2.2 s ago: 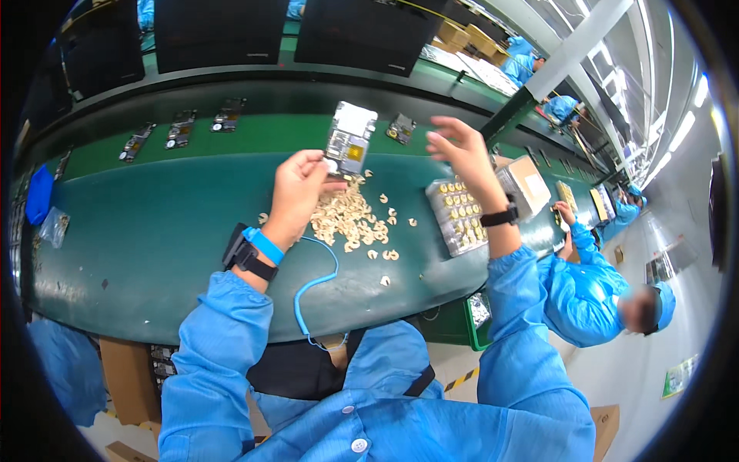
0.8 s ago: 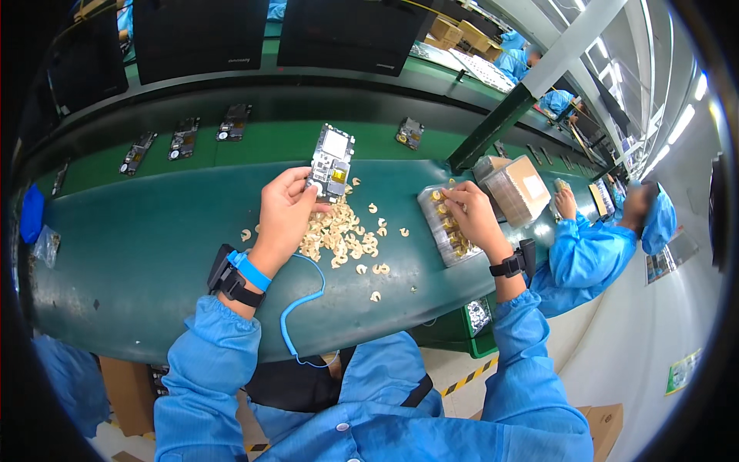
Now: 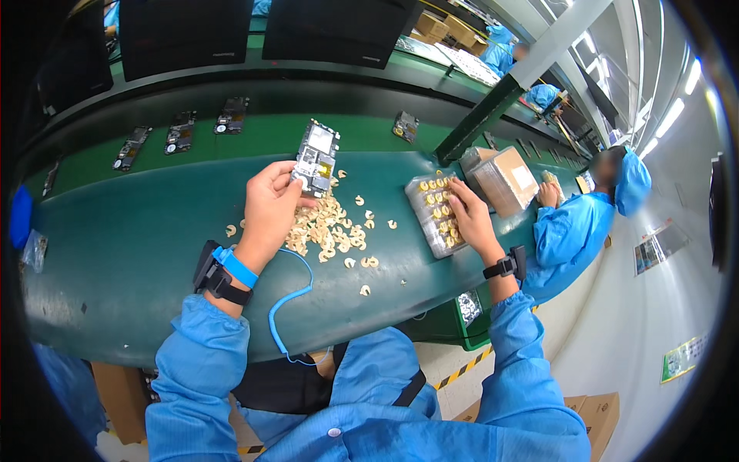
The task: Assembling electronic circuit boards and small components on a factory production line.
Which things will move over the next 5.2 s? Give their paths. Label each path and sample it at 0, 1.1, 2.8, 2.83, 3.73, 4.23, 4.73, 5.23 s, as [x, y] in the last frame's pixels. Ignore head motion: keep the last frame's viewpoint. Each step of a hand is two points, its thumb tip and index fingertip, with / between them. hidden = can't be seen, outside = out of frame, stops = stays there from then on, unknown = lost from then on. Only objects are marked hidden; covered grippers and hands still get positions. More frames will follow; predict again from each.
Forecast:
black circuit board with silver shield: [315, 158] [318, 164] [304, 159] [302, 157] [292, 164] [295, 174] [301, 165] [318, 164]
small round yellow-rimmed component: hidden [450, 206] [301, 181] [300, 181] [285, 177] [286, 182] [298, 184] [299, 187]
left hand: [299, 178]/[305, 165] [303, 186]/[313, 182] [289, 179]/[289, 176] [288, 179]/[288, 176] [282, 179]/[284, 177] [276, 182]/[284, 186] [293, 189]/[297, 185] [287, 185]/[292, 167]
right hand: [453, 196]/[451, 183] [452, 210]/[450, 207] [313, 185]/[310, 185] [313, 186]/[311, 185] [315, 183]/[322, 183] [307, 190]/[304, 179] [308, 187]/[309, 185] [311, 189]/[313, 188]

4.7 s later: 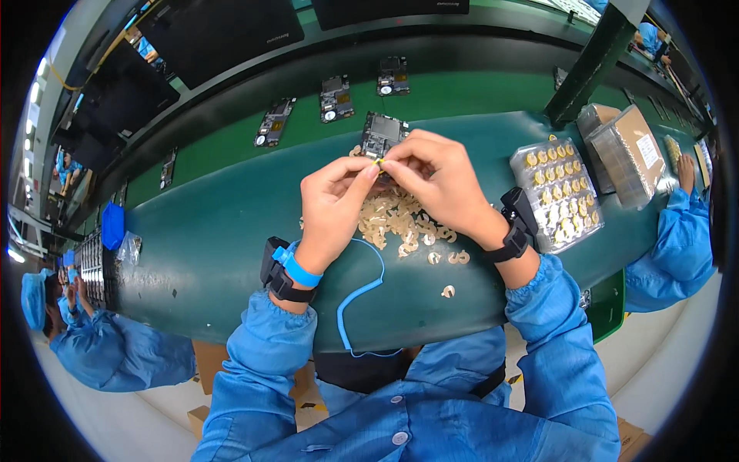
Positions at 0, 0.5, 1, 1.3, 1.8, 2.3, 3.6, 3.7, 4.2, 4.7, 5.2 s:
black circuit board with silver shield: [382, 141] [404, 137] [407, 140] [406, 140] [405, 138] [404, 138] [386, 128] stops
small round yellow-rimmed component: [380, 163] [381, 167] [382, 171] [381, 170] [379, 168] [379, 173] [365, 159] [365, 160] [368, 163] stops
left hand: [374, 170]/[380, 163] [367, 165]/[376, 143] [369, 165]/[381, 145] [378, 172]/[384, 145] [376, 172]/[380, 143] [375, 171]/[380, 148] [360, 159]/[363, 136] [359, 159]/[362, 137] [365, 161]/[364, 140] [368, 162]/[367, 143] [364, 162]/[363, 147]
right hand: [390, 167]/[393, 164] [395, 169]/[399, 167] [393, 171]/[400, 171] [392, 174]/[401, 172] [390, 170]/[398, 169] [391, 173]/[396, 171] [390, 156]/[404, 172] stops

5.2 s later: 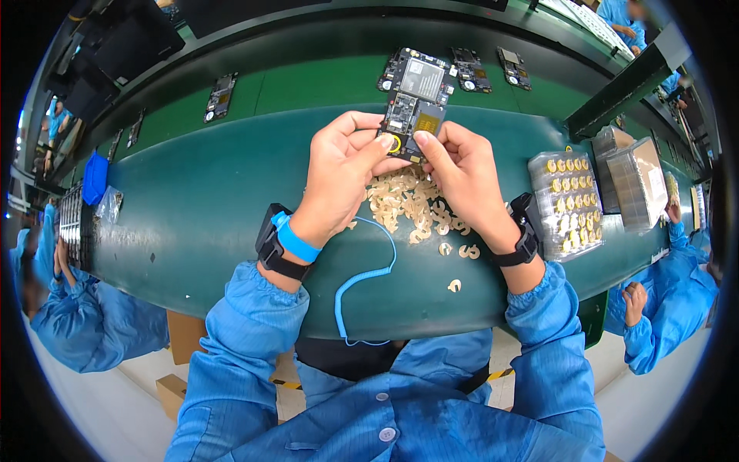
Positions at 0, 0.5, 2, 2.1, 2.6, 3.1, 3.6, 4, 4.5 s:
black circuit board with silver shield: [416, 106] [422, 107] [427, 107] [429, 105] [429, 107] [429, 105] [432, 103] [450, 60] [450, 60]
black circuit board with silver shield: [395, 70] [395, 70] [395, 70] [395, 70] [395, 70] [395, 70] [395, 70] [451, 68] [490, 69]
small round yellow-rimmed component: [391, 143] [399, 145] [402, 146] [403, 143] [403, 143] [404, 140] [418, 127] [444, 73] [444, 73]
left hand: [390, 136]/[390, 120] [395, 142]/[400, 120] [396, 145]/[401, 117] [397, 142]/[404, 114] [399, 144]/[403, 115] [402, 144]/[405, 118] [374, 135]/[377, 111] [387, 124]/[388, 115] [373, 130]/[378, 118]
right hand: [418, 138]/[429, 158] [411, 141]/[420, 146] [420, 136]/[413, 127] [420, 135]/[412, 128] [412, 139]/[410, 126] [420, 134]/[415, 130] [429, 120]/[435, 106] [455, 58]/[455, 57] [484, 71]/[500, 58]

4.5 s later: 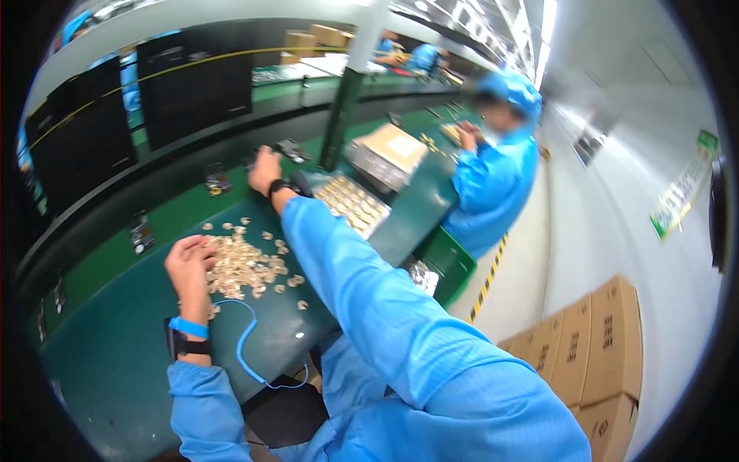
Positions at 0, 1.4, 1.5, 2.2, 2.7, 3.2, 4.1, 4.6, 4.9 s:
black circuit board with silver shield: [254, 165] [204, 220] [205, 220] [206, 221] [183, 216] [183, 222] stops
small round yellow-rimmed component: hidden [363, 207] [364, 207] [343, 200] [213, 227] [213, 228] [211, 238] hidden hidden
left hand: [202, 246]/[201, 237] [195, 238]/[192, 227] [195, 239]/[191, 227] [210, 240]/[218, 233] [210, 233]/[214, 226] [211, 233]/[215, 232] [202, 237]/[207, 235] [220, 227]/[224, 232] [207, 226]/[212, 230]
right hand: [254, 167]/[261, 151] [368, 207]/[364, 201] [369, 209]/[366, 203] [344, 204]/[345, 201] [214, 223]/[211, 221] [215, 227]/[210, 224] [217, 241]/[218, 242] [236, 216]/[236, 220] [245, 196]/[243, 199]

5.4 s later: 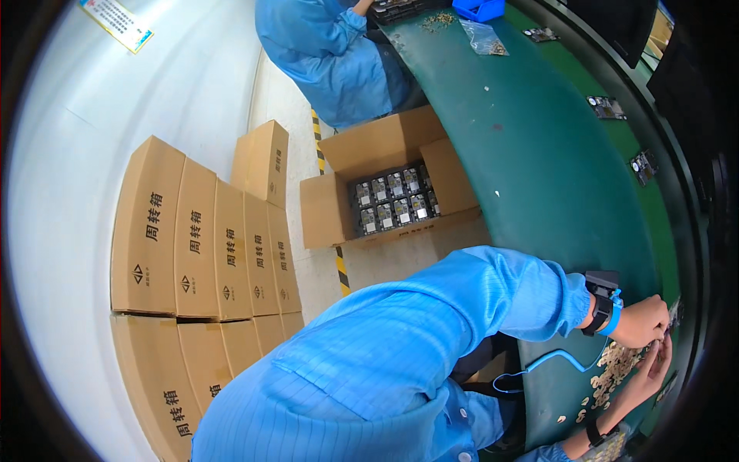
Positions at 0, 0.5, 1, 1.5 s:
left hand: [658, 334]/[653, 333] [667, 341]/[663, 339] [664, 333]/[660, 338] [659, 333]/[669, 325]

